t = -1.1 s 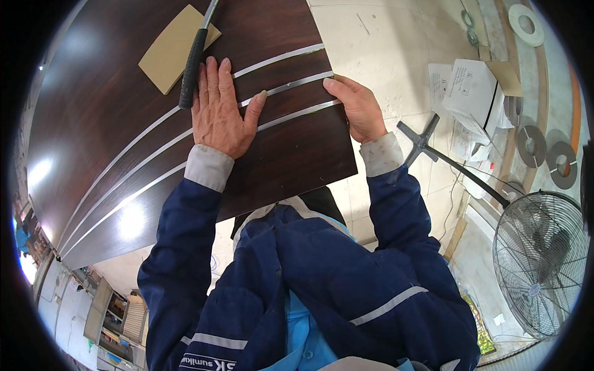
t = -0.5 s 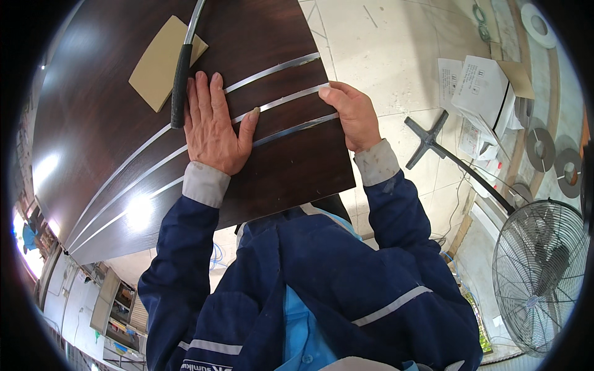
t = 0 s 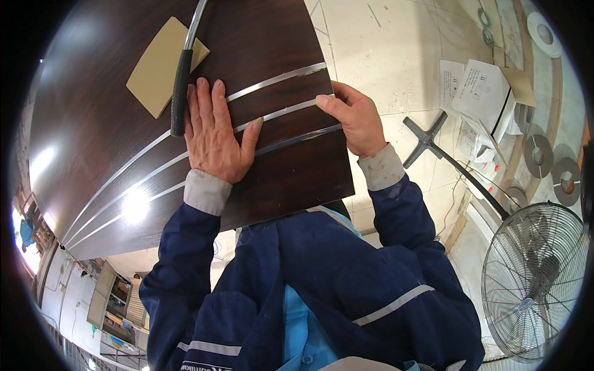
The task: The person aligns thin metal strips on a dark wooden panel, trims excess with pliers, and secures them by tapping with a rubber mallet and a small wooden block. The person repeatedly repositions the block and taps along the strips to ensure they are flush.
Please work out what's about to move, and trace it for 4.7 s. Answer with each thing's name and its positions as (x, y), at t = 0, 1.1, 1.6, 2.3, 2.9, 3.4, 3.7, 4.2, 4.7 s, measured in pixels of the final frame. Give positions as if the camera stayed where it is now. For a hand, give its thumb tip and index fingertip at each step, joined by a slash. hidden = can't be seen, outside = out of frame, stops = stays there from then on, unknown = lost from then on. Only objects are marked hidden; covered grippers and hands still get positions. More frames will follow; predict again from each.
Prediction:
black rubber mallet: (187, 52) (187, 52) (187, 52) (187, 52) (204, 3) (94, 91) (61, 171) (62, 194) (62, 194)
small tan wooden block: (164, 67) (164, 67) (164, 67) (164, 67) (172, 37) (99, 115) (75, 184) (72, 202) (72, 202)
left hand: (257, 122)/(217, 81) (266, 139)/(222, 91) (172, 212)/(139, 199) (125, 209)/(107, 209) (123, 203)/(110, 209) (127, 204)/(115, 205) (123, 213)/(110, 208) (84, 228)/(84, 238) (82, 228)/(81, 236)
right hand: (319, 97)/(315, 85) (280, 91)/(299, 46) (257, 167)/(259, 128) (266, 163)/(257, 138) (182, 33)/outside (113, 120)/(104, 80) (80, 182)/(63, 166) (108, 232)/(91, 220) (109, 233)/(93, 221)

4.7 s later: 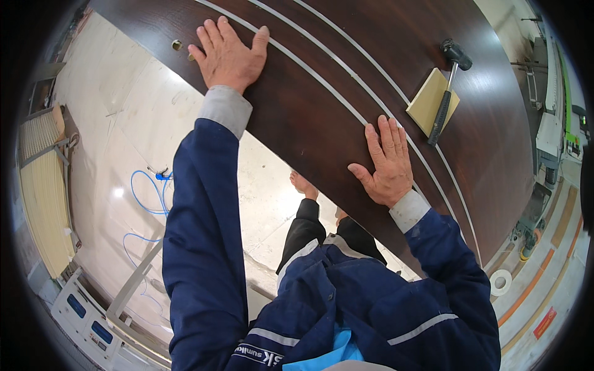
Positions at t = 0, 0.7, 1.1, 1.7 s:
left hand: (266, 31)/(220, 16) (270, 36)/(235, 11) (227, 52)/(221, 14) outside
right hand: (351, 167)/(369, 125) (358, 165)/(373, 127) (365, 171)/(382, 133) (232, 58)/(257, 20)

